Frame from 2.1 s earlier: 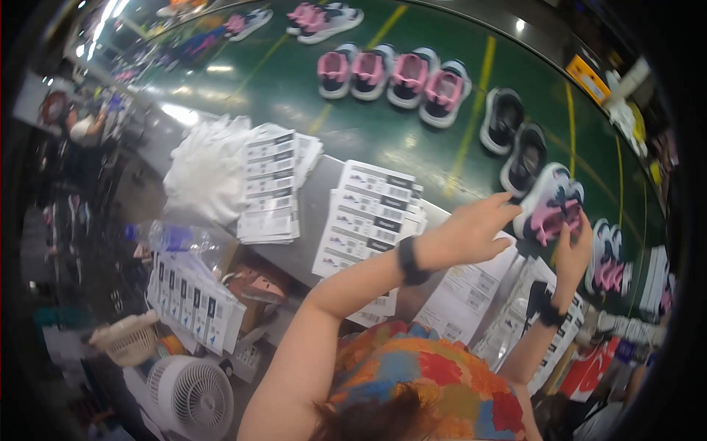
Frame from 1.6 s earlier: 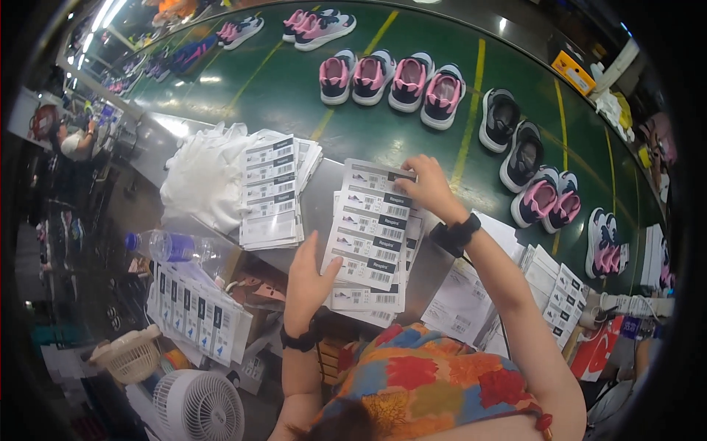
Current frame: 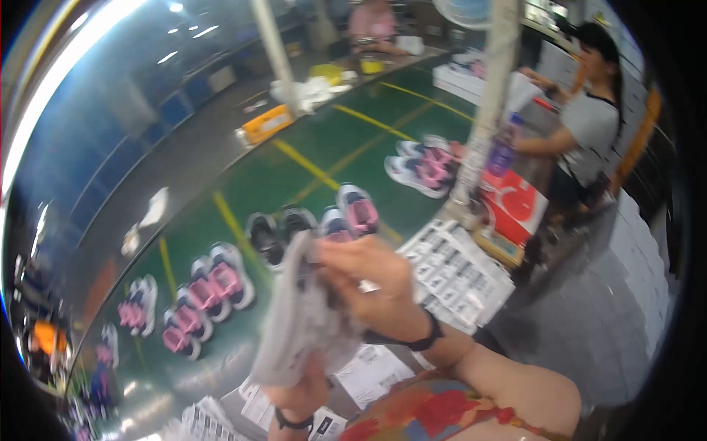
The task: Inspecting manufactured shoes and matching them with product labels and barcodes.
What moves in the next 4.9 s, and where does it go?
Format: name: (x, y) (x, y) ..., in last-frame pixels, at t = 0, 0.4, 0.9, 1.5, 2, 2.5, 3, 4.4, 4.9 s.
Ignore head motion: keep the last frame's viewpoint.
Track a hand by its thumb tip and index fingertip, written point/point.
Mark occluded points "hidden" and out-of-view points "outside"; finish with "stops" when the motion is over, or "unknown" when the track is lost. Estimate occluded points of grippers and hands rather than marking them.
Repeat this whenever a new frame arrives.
black sneaker: (265, 239) (265, 239) (265, 239) (277, 267) (319, 366) (338, 386) (336, 399) (282, 251) (289, 243)
black sneaker: (298, 225) (298, 225) (298, 225) (311, 250) (362, 347) (375, 350) (385, 361) (307, 221) (313, 211)
sheet of purple shoe labels: (298, 314) (273, 341) (258, 411) stops
barcode label sticker: hidden (287, 338) (353, 196) (369, 177) stops
sheet of black shoe labels: (458, 276) (458, 276) (458, 276) (458, 276) (458, 276) (458, 276) (458, 276) (458, 276) (427, 274)
left hand: (304, 357)/(288, 344) (264, 348)/(264, 343) (235, 412)/(225, 410) (299, 259)/(288, 256) (381, 400)/(362, 384) (323, 370)/(311, 361) (302, 352)/(301, 360) (275, 262)/(256, 252) (398, 294)/(373, 276)
right hand: (311, 282)/(308, 257) (343, 334)/(340, 335) (354, 188)/(366, 179) (398, 329)/(395, 293) (377, 369)/(358, 338) (345, 342)/(338, 333) (318, 330)/(323, 333) (333, 282)/(333, 273) (461, 306)/(464, 297)

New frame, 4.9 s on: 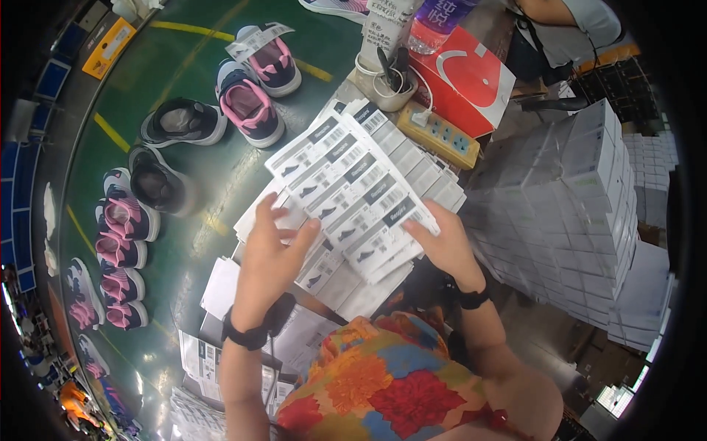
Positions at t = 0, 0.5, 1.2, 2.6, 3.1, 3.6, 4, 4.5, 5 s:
black sneaker: (161, 181) (161, 181) (161, 181) (161, 181) (161, 181) (154, 174) (141, 232) (146, 167) (162, 170)
sheet of black shoe labels: (351, 190) (289, 234) hidden (325, 208) (325, 208) (325, 208) (325, 208) (325, 208) (297, 239)
nearly empty label sheet: hidden (384, 176) (354, 225) (210, 371) (204, 278) (227, 246) (209, 365) (215, 248) hidden
barcode label sticker: hidden (355, 134) (333, 168) (176, 344) (254, 66) (189, 79) (149, 94) stops
left hand: (310, 224)/(273, 195) (254, 265)/(253, 240) (297, 276)/(278, 216) (207, 357)/(198, 350) (174, 288)/(178, 271) (203, 199)/(186, 196) (206, 320)/(178, 307) (167, 177)/(165, 180) (146, 280)/(124, 265)
right hand: (406, 229)/(410, 212) (438, 188)/(452, 174) (453, 245)/(465, 229) (193, 352)/(179, 349) (247, 40)/(233, 49) (192, 99)/(185, 78) (150, 101)/(165, 102) (263, 227)/(258, 207) (333, 247)/(321, 221)

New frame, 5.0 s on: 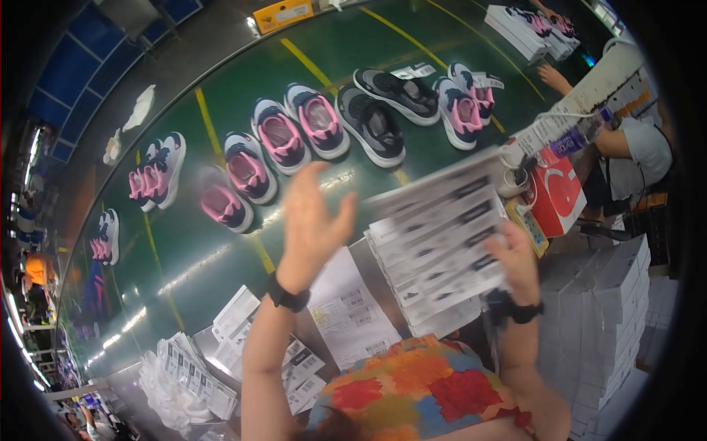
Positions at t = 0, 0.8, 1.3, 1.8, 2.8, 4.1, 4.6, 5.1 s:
navy and pink sneaker: (281, 137) (296, 132) (306, 303) (313, 329) (185, 259) (322, 167) stops
navy and pink sneaker: (317, 121) (332, 111) (341, 272) (368, 301) (393, 174) (355, 142) stops
sheet of purple shoe labels: (249, 329) (249, 329) (249, 329) hidden hidden (271, 339) (263, 405) (266, 370)
sheet of black shoe labels: (442, 237) (472, 235) stops
nearly empty label sheet: hidden hidden hidden hidden hidden (258, 381) (265, 373) (237, 318)
barcode label sticker: hidden hidden hidden hidden hidden (299, 398) (298, 397) (291, 354)
left hand: (324, 189)/(318, 162) (244, 260)/(218, 230) (313, 332)/(286, 312) (291, 296)/(286, 290) (160, 343)/(178, 281) (251, 374)/(244, 371) (236, 404)/(241, 401) (247, 383)/(228, 378)
right hand: (484, 244)/(478, 227) (312, 162)/(312, 136) (366, 345)/(359, 317) (321, 270)/(326, 268) (437, 196)/(382, 173) (291, 333)/(291, 319) (276, 368)/(279, 352) (257, 330)/(258, 317)

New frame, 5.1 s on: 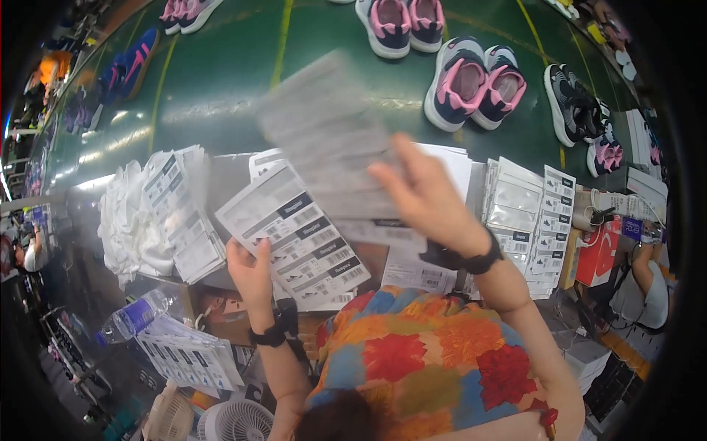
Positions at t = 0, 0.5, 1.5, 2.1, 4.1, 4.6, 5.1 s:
navy and pink sneaker: (383, 24) (383, 24) (383, 24) (383, 24) (426, 32) (246, 64) (246, 68)
navy and pink sneaker: (425, 22) (425, 22) (425, 22) (425, 22) (467, 26) (337, 63) (361, 39)
sheet of purple shoe labels: (289, 235) (294, 224) (311, 186) (311, 186) hidden hidden hidden
nearly empty label sheet: (337, 149) (383, 167) (401, 138) (453, 101) hidden hidden hidden
barcode label sticker: (381, 229) (409, 252) (505, 207) (571, 97) stops
left hand: (264, 241)/(237, 223) (353, 192)/(358, 156) (412, 146)/(400, 121) (445, 198)/(442, 158) (165, 246)/(172, 238) (224, 141)/(198, 99) (269, 129)/(249, 96)
right hand: (376, 175)/(382, 161) (477, 243)/(498, 166) (532, 235)/(536, 240) (487, 173)/(483, 110) (440, 61)/(447, 29) (260, 99)/(276, 88) outside

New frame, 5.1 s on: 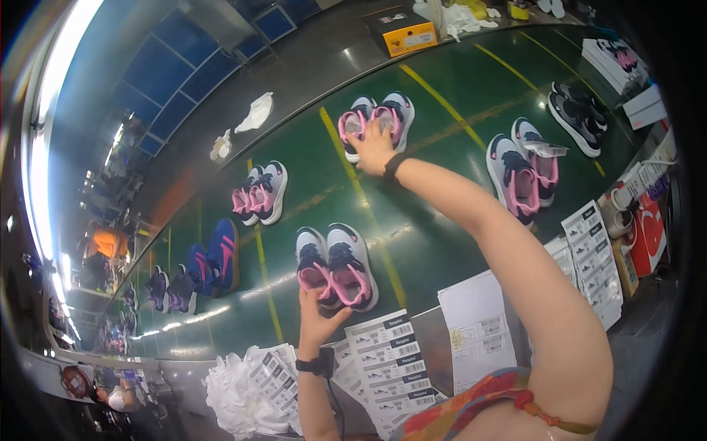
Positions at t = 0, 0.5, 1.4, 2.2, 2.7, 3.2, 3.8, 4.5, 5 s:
navy and pink sneaker: (315, 268) (339, 240) stops
navy and pink sneaker: (357, 128) (423, 232) (474, 334) (476, 323) (476, 353) (481, 344) (437, 264) (447, 269) (447, 269)
navy and pink sneaker: (391, 122) (458, 196) (502, 329) (484, 308) (509, 322) (519, 299) (469, 208) (482, 241) (482, 241)
sheet of purple shoe labels: (392, 369) (392, 369) (392, 369) (392, 369) (392, 369) (392, 369) (392, 369) (400, 362) (454, 340)
barcode label sticker: hidden hidden hidden hidden hidden hidden hidden (383, 331) (446, 326)
left hand: (352, 312)/(327, 290) (362, 281)/(329, 254) (460, 327)/(454, 323) (439, 346)/(430, 314) (442, 371)/(444, 316) (453, 304)/(424, 267) (424, 257)/(417, 246) (380, 367)/(378, 355) (450, 364)/(448, 352)
right hand: (360, 169)/(353, 138) (444, 244)/(447, 205) (494, 306)/(490, 303) (501, 322)/(493, 284) (538, 327)/(520, 287) (556, 292)/(553, 249) (489, 207)/(491, 190) (427, 310)/(422, 299) (496, 275)/(495, 251)

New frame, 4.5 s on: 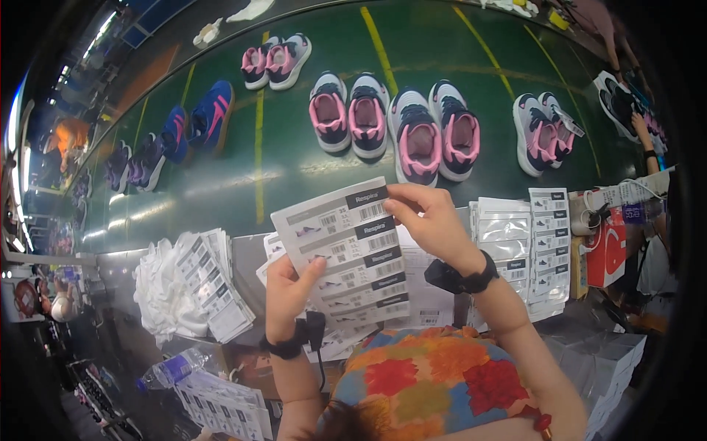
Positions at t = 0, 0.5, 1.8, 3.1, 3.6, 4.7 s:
navy and pink sneaker: (329, 112) (329, 112) (329, 112) (329, 112) (344, 131) (396, 260)
navy and pink sneaker: (369, 116) (369, 116) (369, 116) (369, 116) (399, 129) (439, 266)
sheet of purple shoe labels: (345, 259) (419, 236) (228, 296) (287, 280) (279, 293) hidden
barcode label sticker: (335, 216) (418, 206) (493, 115) (492, 123) stops
left hand: (322, 261)/(321, 249) (408, 263)/(406, 250) (190, 319)/(194, 293) (266, 300)/(253, 277) (285, 265)/(261, 231) (391, 233)/(387, 231)
right hand: (388, 204)/(384, 192) (475, 177)/(478, 154) (500, 112)/(515, 104) (320, 200)/(329, 166) (352, 145)/(375, 127) (425, 217)/(423, 221)

